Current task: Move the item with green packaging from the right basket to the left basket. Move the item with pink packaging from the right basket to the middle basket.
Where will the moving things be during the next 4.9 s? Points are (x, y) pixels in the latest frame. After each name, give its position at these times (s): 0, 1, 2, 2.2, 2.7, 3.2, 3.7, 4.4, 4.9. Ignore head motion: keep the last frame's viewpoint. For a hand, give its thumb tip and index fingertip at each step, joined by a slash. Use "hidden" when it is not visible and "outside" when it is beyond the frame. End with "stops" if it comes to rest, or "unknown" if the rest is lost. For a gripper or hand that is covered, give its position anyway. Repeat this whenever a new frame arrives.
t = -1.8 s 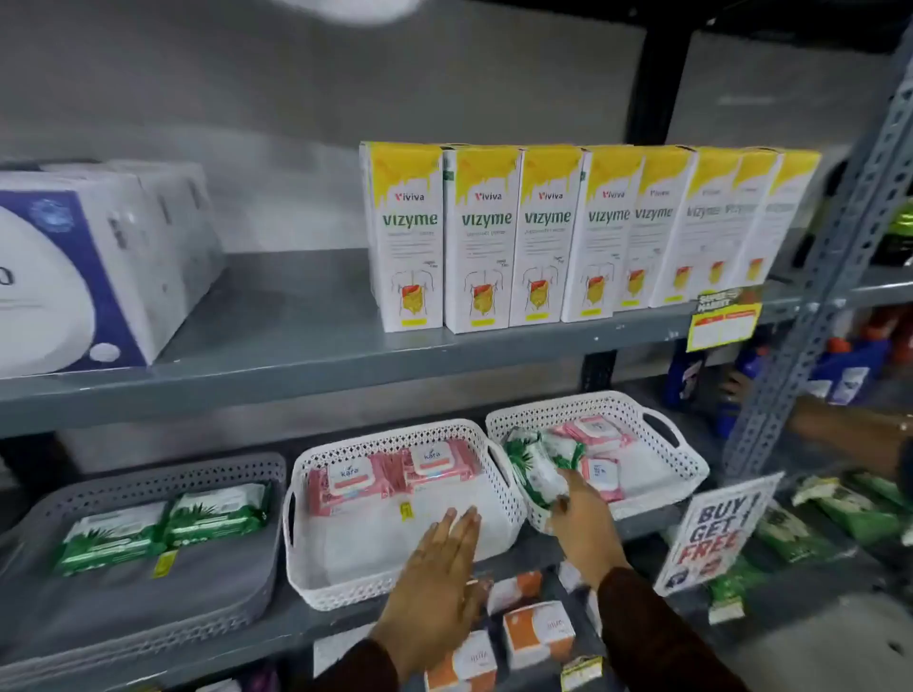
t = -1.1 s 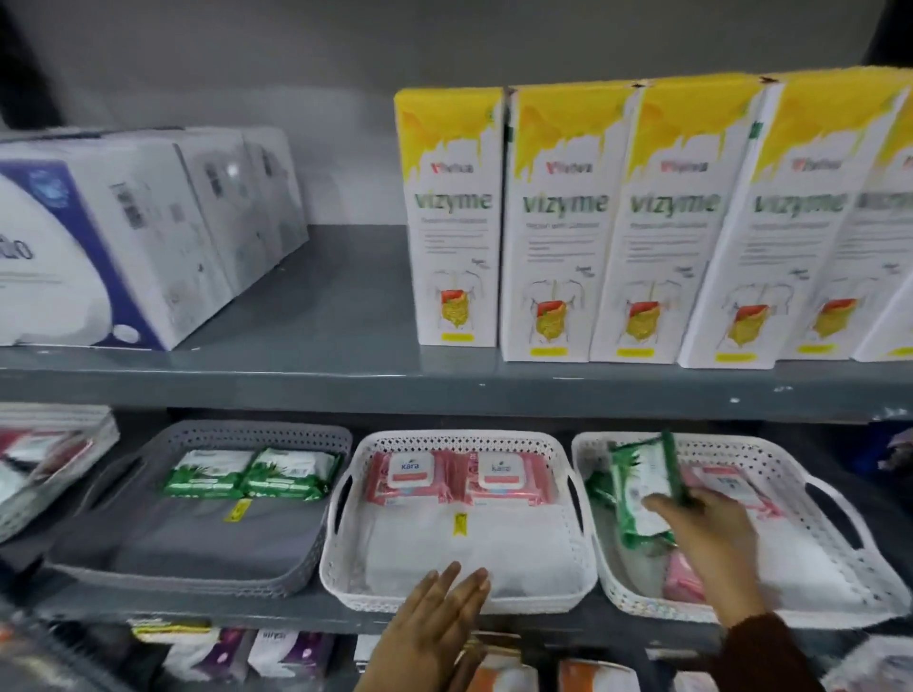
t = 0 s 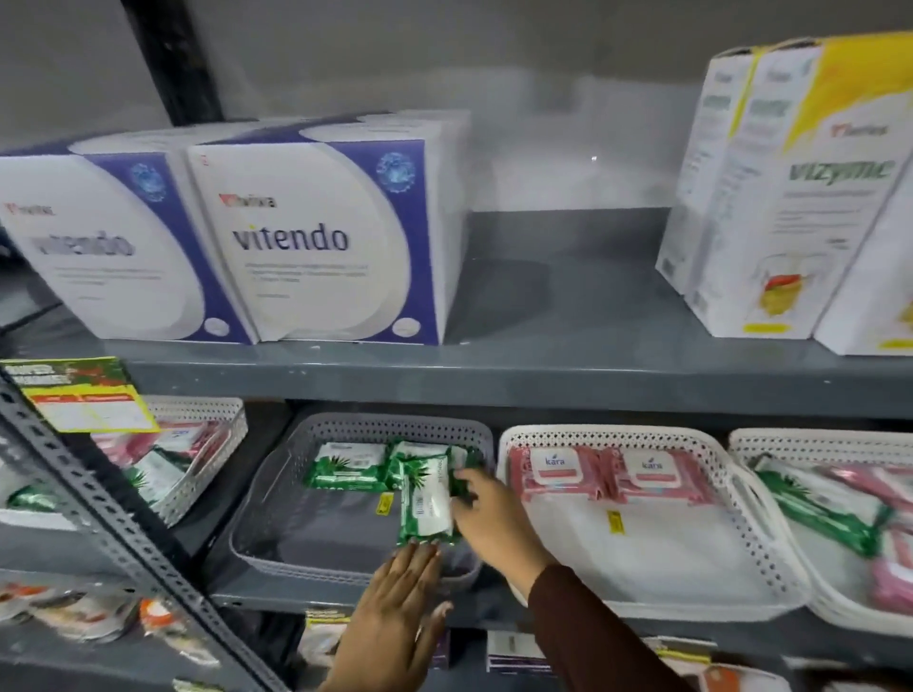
green wipes pack: (820, 504) (824, 498) (339, 481) (339, 488) (359, 502) stops
pink Kara wipes pack: (896, 568) (896, 568) (896, 568) (896, 568) (896, 568) (908, 569) (704, 508) (735, 541) (735, 541)
pink Kara wipes pack: (883, 485) (883, 485) (883, 485) (883, 485) (883, 485) (883, 485) (883, 485) (882, 497) (821, 553)
left hand: (445, 602)/(441, 564) (748, 643)/(713, 594) (344, 588)/(346, 553) (355, 581)/(357, 559) (612, 607)/(600, 567) (737, 624)/(707, 589) (696, 616)/(666, 586) (749, 603)/(708, 601) (721, 610)/(691, 605)
right hand: (455, 500)/(450, 472) (811, 514)/(847, 527) (357, 513)/(354, 475) (362, 508)/(357, 486) (727, 490)/(716, 480) (886, 550)/outside (689, 529)/(690, 484) (890, 492)/(898, 481) (855, 578)/(849, 529)

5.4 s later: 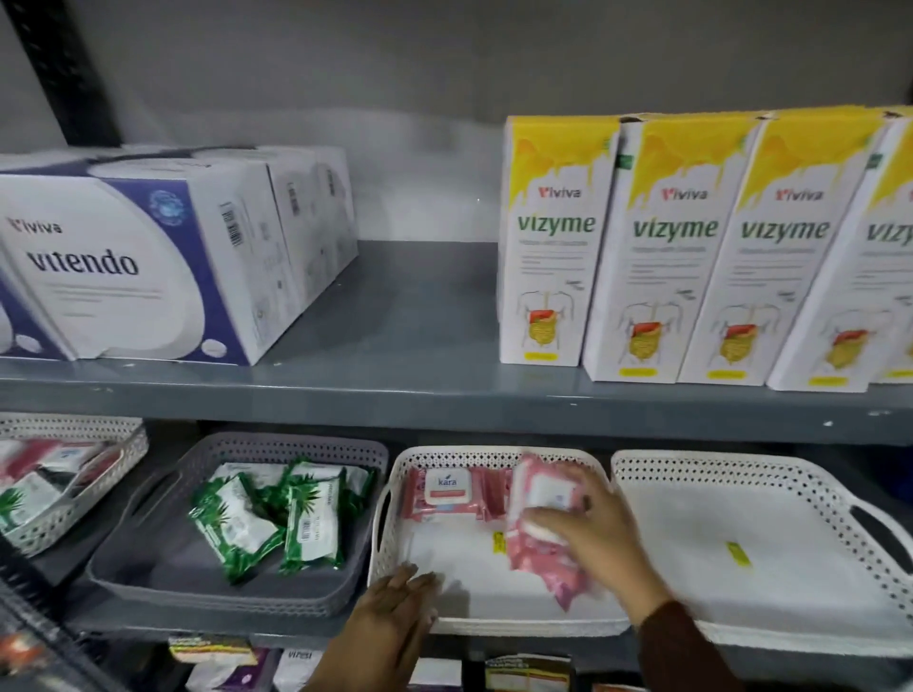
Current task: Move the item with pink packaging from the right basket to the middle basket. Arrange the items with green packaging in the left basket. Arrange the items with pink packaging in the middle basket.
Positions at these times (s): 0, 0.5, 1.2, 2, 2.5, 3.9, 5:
green wipes pack: (312, 519) (312, 519) (312, 519) (312, 519) (302, 517) (298, 537) (301, 535)
green wipes pack: (235, 525) (235, 525) (235, 525) (235, 525) (228, 538) (205, 533) (203, 531)
pink Kara wipes pack: (565, 575) (565, 547) (539, 558) (554, 547) (534, 546) stops
pink Kara wipes pack: (544, 511) (445, 535) (454, 559) (450, 548) stops
left hand: (433, 612)/(441, 591) (439, 547)/(436, 535) (456, 564)/(479, 542) (365, 524)/(380, 503) (225, 526)/(243, 507) (252, 485)/(260, 452) (459, 524)/(456, 481)
right hand: (531, 522)/(545, 472) (483, 524)/(491, 505) (529, 575)/(523, 525) (488, 520)/(493, 485) (272, 532)/(314, 486) (275, 494)/(298, 458) (511, 524)/(519, 487)

